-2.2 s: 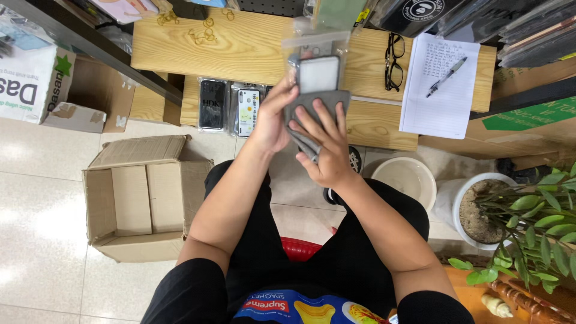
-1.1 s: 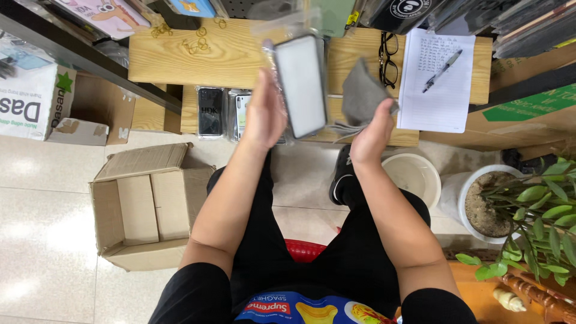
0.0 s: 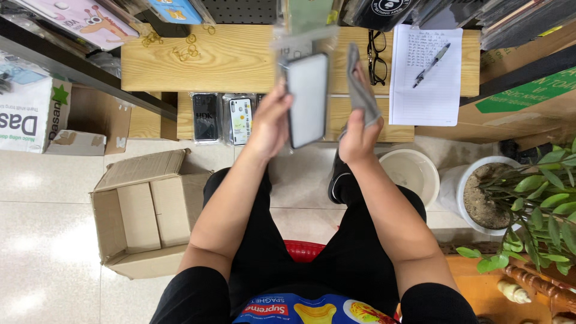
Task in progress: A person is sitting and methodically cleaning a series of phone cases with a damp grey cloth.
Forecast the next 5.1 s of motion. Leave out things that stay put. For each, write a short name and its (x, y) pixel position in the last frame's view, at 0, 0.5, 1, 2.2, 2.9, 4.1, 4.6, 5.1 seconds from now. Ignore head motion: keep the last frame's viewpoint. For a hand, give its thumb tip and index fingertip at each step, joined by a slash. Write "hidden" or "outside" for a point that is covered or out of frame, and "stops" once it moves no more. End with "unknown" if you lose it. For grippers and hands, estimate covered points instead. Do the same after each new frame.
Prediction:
grey cleaning cloth: (359, 90) (320, 105) (297, 125) (323, 121) (315, 125) (333, 116) (365, 91) (314, 115)
bagged silver glitter phone case with black rim: (307, 99) (318, 99) (271, 73) (284, 73) (258, 68) (282, 77) (302, 90) (285, 97)
left hand: (295, 98)/(293, 72) (281, 99)/(310, 79) (239, 79)/(254, 57) (295, 97)/(300, 92) (277, 89)/(276, 80) (288, 95)/(296, 84) (303, 112)/(305, 99) (281, 95)/(301, 71)
right hand: (364, 115)/(355, 75) (299, 147)/(289, 112) (280, 166)/(271, 141) (337, 102)/(323, 99) (330, 109)/(314, 114) (344, 126)/(335, 110) (391, 93)/(381, 96) (310, 146)/(308, 104)

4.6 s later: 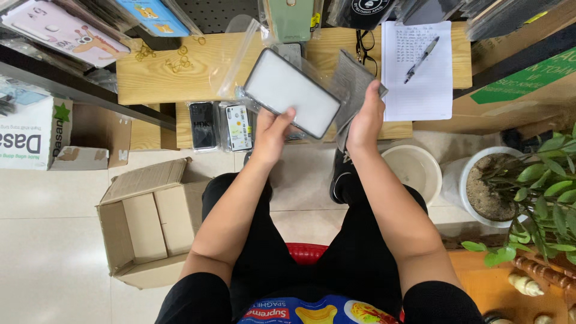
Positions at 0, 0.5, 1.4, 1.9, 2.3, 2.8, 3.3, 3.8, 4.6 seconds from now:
grey cleaning cloth: (354, 90) (301, 117) (285, 141) (314, 113) (315, 119) (313, 111) (332, 104) (315, 110) (343, 107)
bagged silver glitter phone case with black rim: (292, 94) (272, 102) (283, 102) (315, 127) (311, 136) (304, 135) (300, 140) (307, 144) (303, 145)
left hand: (293, 115)/(295, 102) (267, 101)/(286, 75) (260, 99)/(288, 96) (300, 112)/(324, 105) (306, 134)/(316, 131) (302, 137)/(314, 128) (311, 142)/(321, 114) (311, 144)/(319, 111) (299, 130)/(285, 79)
right hand: (379, 91)/(371, 94) (299, 148)/(294, 108) (280, 187)/(266, 145) (298, 139)/(298, 99) (300, 158)/(289, 121) (297, 140)/(291, 111) (337, 104)/(334, 83) (299, 155)/(287, 114) (343, 95)/(340, 105)

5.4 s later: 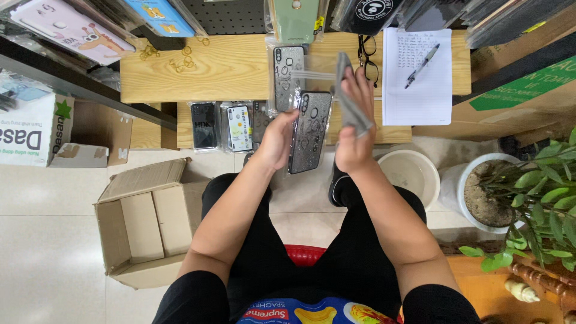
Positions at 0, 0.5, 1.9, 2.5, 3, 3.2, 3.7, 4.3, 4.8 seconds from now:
grey cleaning cloth: (349, 97) (300, 120) (309, 127) (327, 118) (314, 124) (304, 126) (361, 97) stops
bagged silver glitter phone case with black rim: (310, 132) (298, 113) (254, 86) (289, 77) (274, 75) (250, 65) (285, 92) (293, 76) (291, 76)
left hand: (294, 116)/(297, 109) (255, 99)/(296, 100) (220, 80)/(223, 61) (285, 100)/(285, 104) (270, 99)/(271, 106) (251, 90)/(251, 93) (277, 85)/(278, 89) (279, 72)/(276, 57) (275, 70)/(277, 60)
right hand: (354, 133)/(346, 82) (273, 163)/(267, 126) (331, 109)/(317, 108) (338, 119)/(324, 116) (322, 117)/(308, 122) (320, 127)/(313, 129) (392, 81)/(378, 82) (397, 88)/(387, 90) (396, 88)/(379, 85)

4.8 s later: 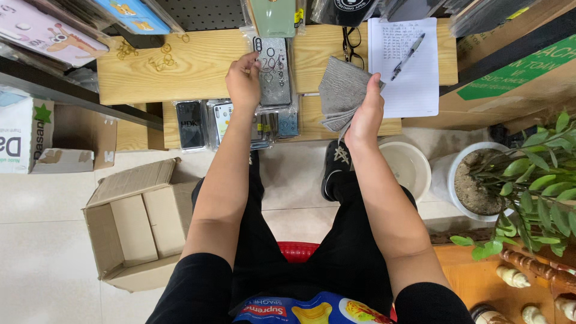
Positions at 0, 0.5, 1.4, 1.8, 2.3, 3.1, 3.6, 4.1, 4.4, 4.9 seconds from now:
grey cleaning cloth: (344, 93) (329, 94) (343, 94) (347, 90) (344, 84) (338, 105) (338, 105) (307, 78) (304, 93) (263, 133)
bagged blue gradient glitter phone case: (287, 122) (287, 122) (287, 122) (287, 122) (290, 123) (299, 84) (298, 108) (286, 117) (290, 125) (243, 89)
left hand: (257, 65)/(258, 55) (271, 69)/(262, 57) (298, 121)/(308, 126) (291, 131)/(296, 144) (296, 143)/(297, 143) (283, 133)/(279, 107) (299, 119)/(301, 91) (294, 116)/(297, 81) (288, 122)/(308, 107) (223, 96)/(248, 83)
right hand: (379, 80)/(363, 77) (358, 79)/(341, 75) (360, 70)/(352, 79) (369, 70)/(384, 97) (364, 66)/(373, 89) (351, 84)/(346, 86) (326, 93)/(327, 90) (285, 120)/(296, 89) (281, 141)/(287, 91) (252, 176)/(243, 140)

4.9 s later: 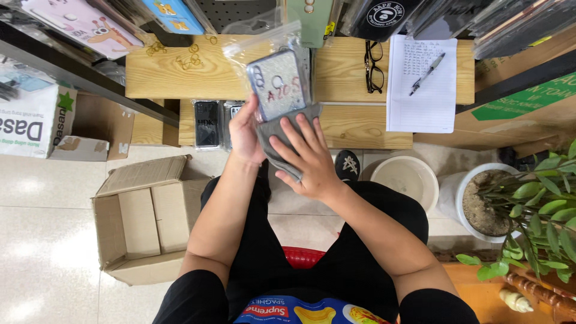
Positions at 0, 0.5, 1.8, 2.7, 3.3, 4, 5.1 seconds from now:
grey cleaning cloth: (288, 137) (375, 111) (359, 113) (319, 146) (344, 115) (297, 153) (333, 132)
bagged blue gradient glitter phone case: (279, 95) (313, 128) (308, 116) (277, 93) (329, 140) (283, 97) (328, 124)
left hand: (251, 99)/(275, 88) (303, 128)/(306, 105) (309, 123)/(302, 99) (258, 100)/(257, 73) (320, 142)/(333, 110) (252, 97)/(262, 68) (302, 129)/(312, 87)
right hand: (274, 178)/(268, 143) (393, 127)/(386, 112) (390, 124)/(367, 98) (327, 129)/(318, 124) (319, 155)/(320, 110) (286, 194)/(270, 163) (315, 179)/(296, 137)

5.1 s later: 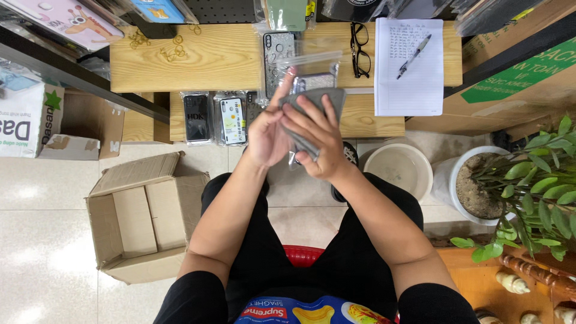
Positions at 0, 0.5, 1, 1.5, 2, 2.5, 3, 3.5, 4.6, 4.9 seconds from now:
grey cleaning cloth: (315, 115) (294, 134) (302, 146) (343, 98) (315, 118) (295, 133) (327, 123) (341, 105) (317, 132) (297, 136)
bagged blue gradient glitter phone case: (311, 108) (276, 90) (243, 71) (305, 105) (306, 104) (255, 74) (282, 75) (273, 83) (264, 86) (239, 77)
left hand: (284, 114)/(294, 71) (258, 91)/(253, 57) (216, 77)/(197, 51) (292, 100)/(286, 65) (275, 100)/(290, 74) (217, 78)/(210, 50) (266, 95)/(263, 80) (289, 106)/(287, 95) (285, 104)/(279, 96) (263, 94)/(261, 89)
right hand: (299, 162)/(280, 122) (281, 176)/(265, 152) (319, 117)/(317, 144) (354, 127)/(340, 79) (295, 165)/(276, 133) (288, 165)/(275, 145) (357, 95)/(334, 91) (389, 90)/(350, 76) (323, 128)/(320, 101) (305, 134)/(306, 121)

